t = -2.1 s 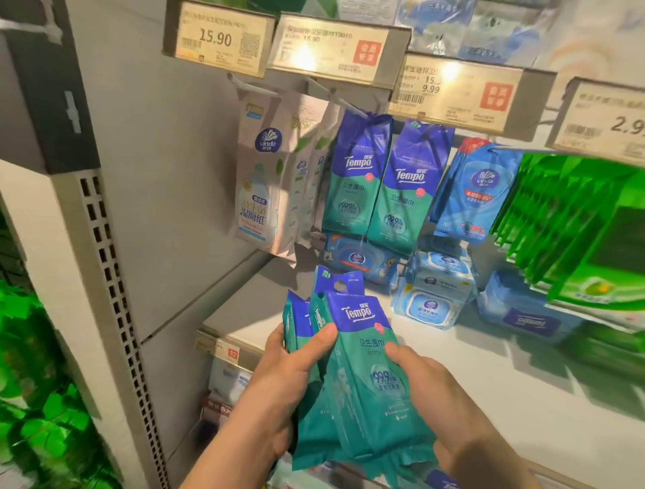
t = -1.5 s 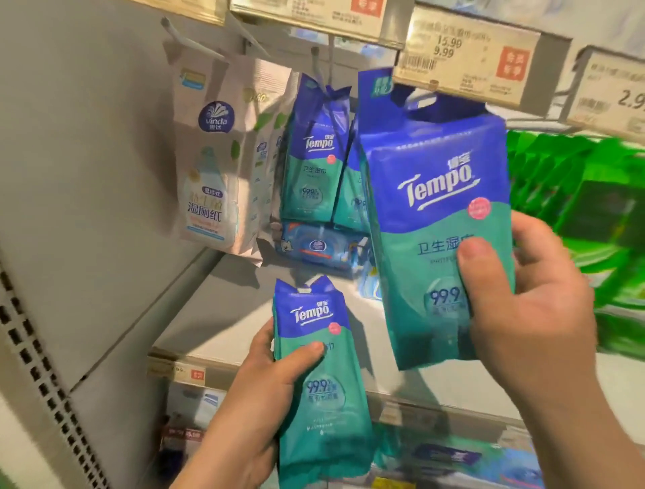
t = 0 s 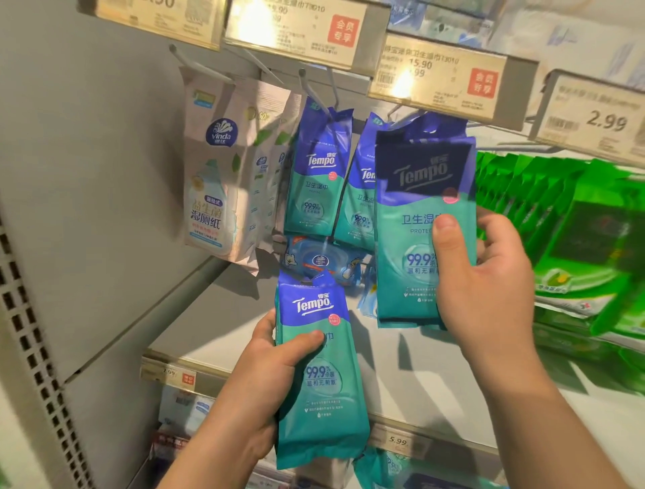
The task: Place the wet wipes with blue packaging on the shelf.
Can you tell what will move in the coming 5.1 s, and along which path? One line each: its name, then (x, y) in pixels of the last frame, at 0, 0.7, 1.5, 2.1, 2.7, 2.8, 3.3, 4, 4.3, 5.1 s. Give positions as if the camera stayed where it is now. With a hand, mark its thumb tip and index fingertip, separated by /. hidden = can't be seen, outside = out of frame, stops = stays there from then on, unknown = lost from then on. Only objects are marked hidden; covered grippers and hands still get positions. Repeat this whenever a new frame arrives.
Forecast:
teal and blue Tempo wipes pack: (425, 224) (433, 208) (430, 208) (428, 214) (429, 213) (430, 214) (418, 201) (424, 208) (389, 247) (428, 208)
teal and blue Tempo wipes pack: (319, 368) (325, 371) (325, 375) (326, 379) (326, 386) (325, 387) (326, 398) (328, 398) (324, 398) (319, 400)
left hand: (326, 338)/(310, 310) (331, 340)/(316, 313) (332, 342)/(316, 316) (332, 346)/(317, 316) (331, 353)/(316, 324) (331, 353)/(314, 323) (331, 364)/(312, 330) (334, 366)/(317, 337) (331, 366)/(314, 337) (326, 368)/(307, 338)
right hand: (446, 218)/(453, 215) (454, 212)/(467, 197) (455, 213)/(460, 201) (457, 215)/(455, 207) (459, 195)/(447, 204) (458, 205)/(451, 208) (442, 219)/(451, 193) (444, 202)/(439, 206) (400, 243)/(412, 239) (453, 203)/(435, 208)

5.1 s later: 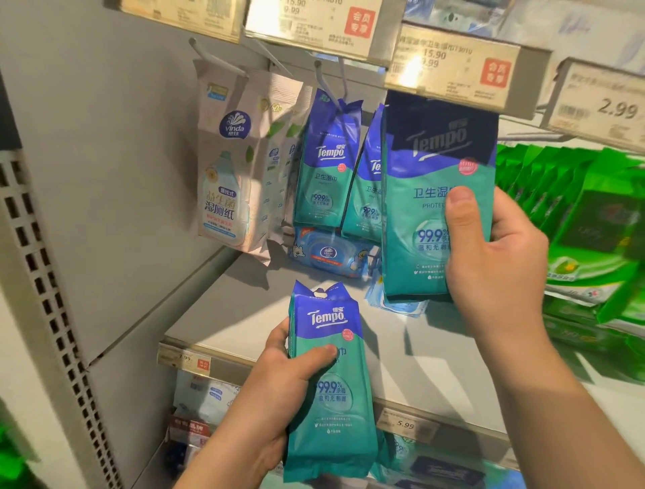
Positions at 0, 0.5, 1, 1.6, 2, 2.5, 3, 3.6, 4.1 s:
teal and blue Tempo wipes pack: (438, 197) (425, 202) (439, 196) (431, 197) (417, 221) (349, 185) (347, 186) (330, 175) (323, 175)
teal and blue Tempo wipes pack: (331, 383) (331, 386) (331, 383) (330, 382) (334, 387) (316, 382) (296, 377) (277, 369) (278, 357)
left hand: (338, 353)/(318, 325) (339, 353)/(321, 326) (338, 351)/(319, 324) (338, 348)/(318, 319) (341, 354)/(322, 323) (323, 350)/(304, 318) (303, 344)/(285, 314) (283, 340)/(265, 311) (283, 332)/(264, 302)
right hand: (463, 192)/(445, 197) (454, 205)/(444, 191) (465, 186)/(443, 195) (458, 176)/(432, 199) (440, 215)/(433, 214) (384, 178)/(375, 156) (371, 174)/(363, 188) (326, 201)/(335, 207) (321, 197)/(330, 213)

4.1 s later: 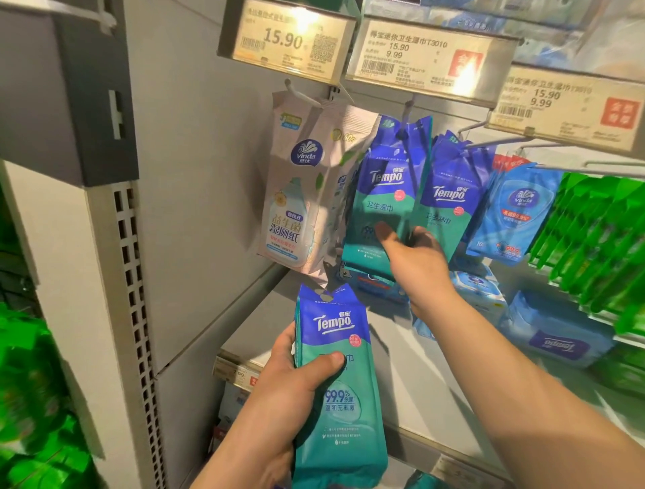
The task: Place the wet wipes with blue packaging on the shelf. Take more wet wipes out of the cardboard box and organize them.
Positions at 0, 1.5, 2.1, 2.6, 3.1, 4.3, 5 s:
teal and blue Tempo wipes pack: (340, 388) (520, 244) (471, 235) (450, 214) (442, 214) (442, 214) hidden
left hand: (343, 361)/(322, 327) (473, 278)/(474, 235) (430, 307)/(427, 290) (428, 259)/(424, 275) (428, 294)/(399, 288) unknown
right hand: (382, 223)/(390, 239) (519, 276)/(517, 263) (447, 310)/(450, 305) (446, 271)/(434, 275) (442, 314)/(435, 314) outside unknown

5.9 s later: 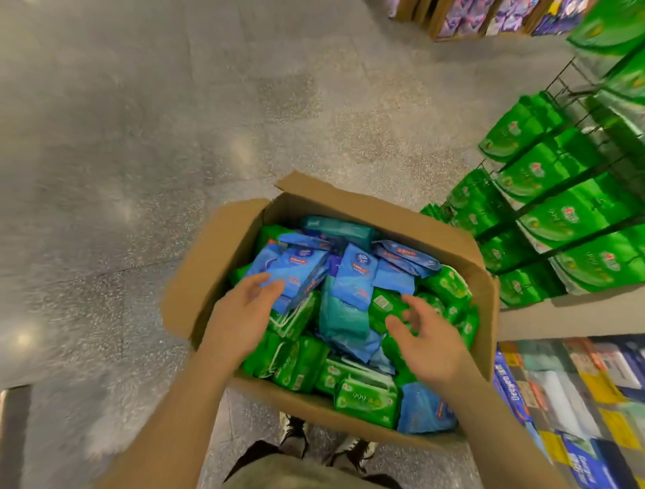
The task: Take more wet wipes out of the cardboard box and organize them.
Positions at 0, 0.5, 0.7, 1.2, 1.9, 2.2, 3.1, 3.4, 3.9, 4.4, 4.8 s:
teal and blue Tempo wipes pack: (343, 311) (343, 311) (337, 312) (350, 310) (313, 309) (290, 303) (293, 321) (285, 328) (273, 329) (295, 326) (439, 334)
teal and blue Tempo wipes pack: (339, 231) (339, 231) (339, 231) (339, 231) (339, 231) (328, 229) (340, 233) (336, 231) (333, 237) (352, 225) (539, 290)
left hand: (280, 280)/(273, 276) (283, 280)/(266, 268) (289, 281)/(267, 266) (303, 302)/(297, 296) (313, 292)/(307, 282) (284, 285)/(279, 276) (290, 303)/(285, 292) (281, 312)/(276, 298) (269, 316)/(262, 301) (293, 310)/(286, 298) (460, 287)/(439, 281)
right hand: (388, 313)/(402, 289) (357, 286)/(373, 291) (336, 299)/(343, 309) (345, 309)/(353, 324) (358, 254)/(364, 255) (345, 257)/(350, 234) (367, 253)/(376, 239) (356, 252)/(370, 240) (342, 254)/(363, 239) (366, 244)/(372, 247) (577, 308)/(543, 318)

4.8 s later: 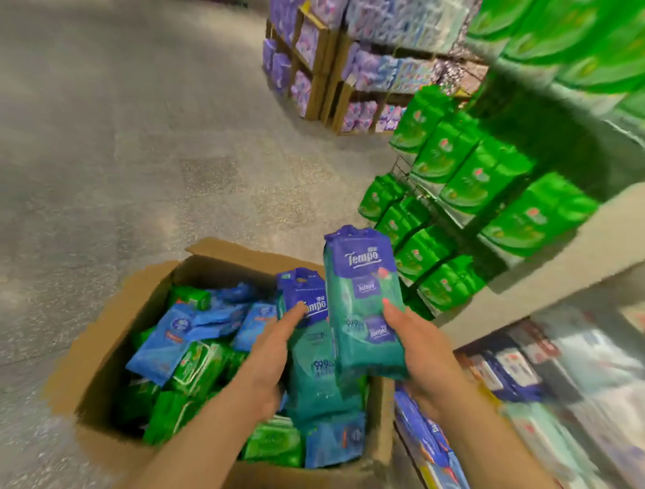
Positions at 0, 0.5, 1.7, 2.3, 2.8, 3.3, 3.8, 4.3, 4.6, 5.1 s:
teal and blue Tempo wipes pack: (315, 353) outside outside outside outside outside outside outside outside outside
teal and blue Tempo wipes pack: (364, 300) outside outside outside outside outside outside outside stops
left hand: (312, 306)/(312, 309) (582, 414)/(598, 434) outside outside outside outside outside outside outside outside
right hand: (379, 306)/(364, 318) outside outside outside outside outside outside outside outside outside

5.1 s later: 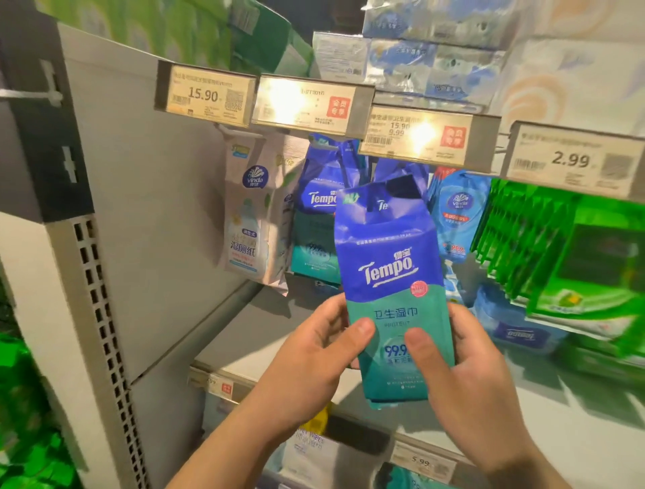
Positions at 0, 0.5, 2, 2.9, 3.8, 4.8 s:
teal and blue Tempo wipes pack: (393, 292) (414, 256) (392, 230) (389, 226) (389, 226) hidden
left hand: (371, 320)/(376, 302) (386, 256)/(397, 247) (369, 270)/(377, 287) (359, 361)/(351, 332) outside unknown
right hand: (412, 336)/(412, 315) (422, 267)/(423, 262) (395, 279)/(392, 281) (440, 368)/(432, 376) outside unknown

